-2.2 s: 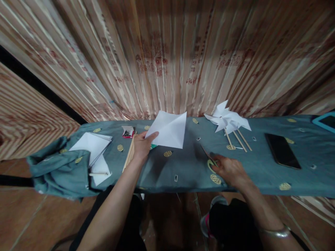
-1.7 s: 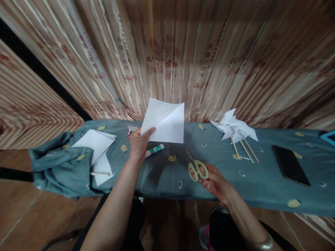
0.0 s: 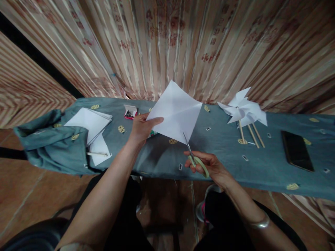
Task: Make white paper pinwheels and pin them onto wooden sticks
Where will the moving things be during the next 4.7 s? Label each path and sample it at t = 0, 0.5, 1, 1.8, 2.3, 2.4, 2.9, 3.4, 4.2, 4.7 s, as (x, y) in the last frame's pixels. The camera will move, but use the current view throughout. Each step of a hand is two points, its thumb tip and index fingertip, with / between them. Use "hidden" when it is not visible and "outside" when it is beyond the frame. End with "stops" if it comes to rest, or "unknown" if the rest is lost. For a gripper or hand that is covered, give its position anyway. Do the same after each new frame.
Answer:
creased white paper square: (175, 112) (174, 112) (173, 111) (175, 113) (177, 115) (177, 116) (178, 118) (179, 118) (181, 121) (182, 121)
left hand: (164, 119)/(161, 118) (163, 120)/(160, 118) (162, 119)/(159, 117) (164, 121)/(161, 121) (166, 123)/(163, 122) (166, 123)/(164, 122) (168, 125)/(165, 125) (169, 125)/(166, 126) (171, 127)/(168, 127) (171, 128)/(169, 128)
right hand: (192, 168)/(184, 154) (190, 167)/(183, 154) (189, 164)/(182, 153) (189, 161)/(183, 152) (188, 162)/(182, 152) (188, 162)/(182, 152) (188, 161)/(182, 154) (188, 159)/(183, 156) (188, 158)/(186, 159) (187, 158)/(189, 162)

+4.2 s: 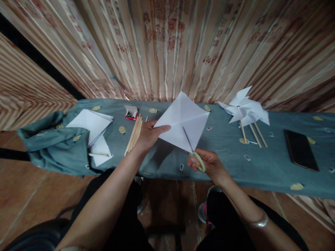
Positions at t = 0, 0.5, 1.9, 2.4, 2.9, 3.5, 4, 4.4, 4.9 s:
creased white paper square: (182, 121) (182, 121) (185, 132) (191, 141) (197, 124) (177, 117) (176, 111) stops
scissors with light green handles: (194, 151) (194, 152) (235, 134) (219, 141) (217, 132) (203, 144) (190, 156) stops
left hand: (172, 127)/(169, 127) (172, 128)/(169, 128) (174, 134)/(172, 132) (181, 132)/(177, 124) (206, 163)/(198, 143) (184, 129)/(176, 121) (182, 126)/(173, 115) (184, 127)/(175, 116) (185, 127)/(176, 118)
right hand: (188, 158)/(186, 159) (188, 158)/(190, 162) (221, 142)/(225, 133) (210, 146)/(212, 137) (207, 136)/(210, 131) (193, 147)/(192, 142) (182, 163)/(180, 159) stops

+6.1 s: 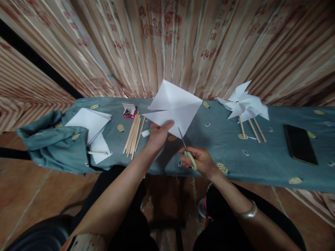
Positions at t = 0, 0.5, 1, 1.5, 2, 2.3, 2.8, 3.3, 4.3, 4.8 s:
creased white paper square: (173, 108) (177, 112) (176, 111) (179, 113) (183, 117) (183, 117) (184, 119) (185, 119) (182, 118) (181, 121)
scissors with light green handles: (186, 151) (187, 150) (187, 149) (188, 148) (190, 147) (190, 148) (191, 147) (191, 147) (189, 149) (220, 136)
left hand: (175, 121)/(170, 118) (178, 126)/(170, 115) (178, 126)/(171, 119) (180, 128)/(174, 122) (182, 131)/(178, 127) (183, 132)/(179, 128) (183, 133)/(180, 132) (184, 133)/(180, 132) (182, 132)/(178, 130) (180, 133)/(175, 127)
right hand: (178, 159)/(179, 154) (179, 158)/(179, 152) (178, 158)/(179, 152) (179, 157)/(180, 152) (180, 156)/(181, 151) (180, 155)/(181, 151) (181, 153)/(182, 151) (181, 153)/(183, 152) (179, 156)/(180, 152) (212, 138)/(209, 140)

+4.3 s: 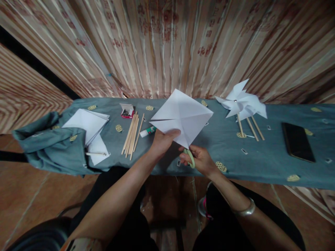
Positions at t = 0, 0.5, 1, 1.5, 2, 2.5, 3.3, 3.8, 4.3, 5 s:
creased white paper square: (180, 118) (179, 121) (193, 142) (195, 121) (169, 105) (169, 104) (173, 105) (173, 106) (172, 106) (175, 109)
scissors with light green handles: (187, 149) (218, 135) (221, 131) (223, 124) (199, 136) (188, 146) stops
left hand: (180, 132)/(176, 129) (178, 133)/(173, 127) (182, 149)/(182, 145) (182, 125)/(183, 127) (173, 118)/(168, 113) (173, 116)/(168, 112) (176, 119)/(172, 114) (176, 120)/(172, 116) (175, 120)/(172, 116) (177, 122)/(174, 121)
right hand: (178, 156)/(179, 152) (210, 137)/(208, 139) (208, 137)/(209, 136) (208, 125)/(209, 125) (193, 136)/(186, 137) (182, 151)/(178, 151) stops

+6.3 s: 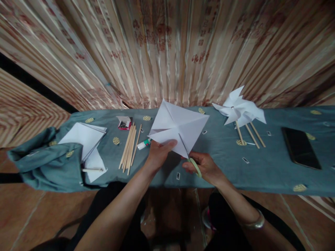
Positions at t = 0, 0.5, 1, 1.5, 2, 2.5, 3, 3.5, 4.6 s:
creased white paper square: (177, 126) (180, 129) (180, 130) (178, 130) (169, 126) (181, 150) (176, 155) (171, 145) (160, 122)
scissors with light green handles: (189, 157) (191, 157) (190, 157) (189, 157) (196, 167) (219, 147) (210, 146) (203, 137) (177, 167)
left hand: (178, 141)/(175, 137) (180, 142)/(177, 138) (179, 144)/(177, 140) (179, 143)/(176, 141) (171, 140)/(167, 136) (175, 164)/(175, 155) (170, 163)/(170, 156) (177, 155)/(175, 146) (165, 135)/(159, 127)
right hand: (180, 165)/(181, 164) (182, 164)/(185, 166) (180, 165)/(184, 165) (178, 165)/(183, 165) (188, 177)/(190, 175) (208, 153)/(208, 143) (195, 154)/(200, 144) (189, 141)/(193, 136) (169, 175)/(168, 169)

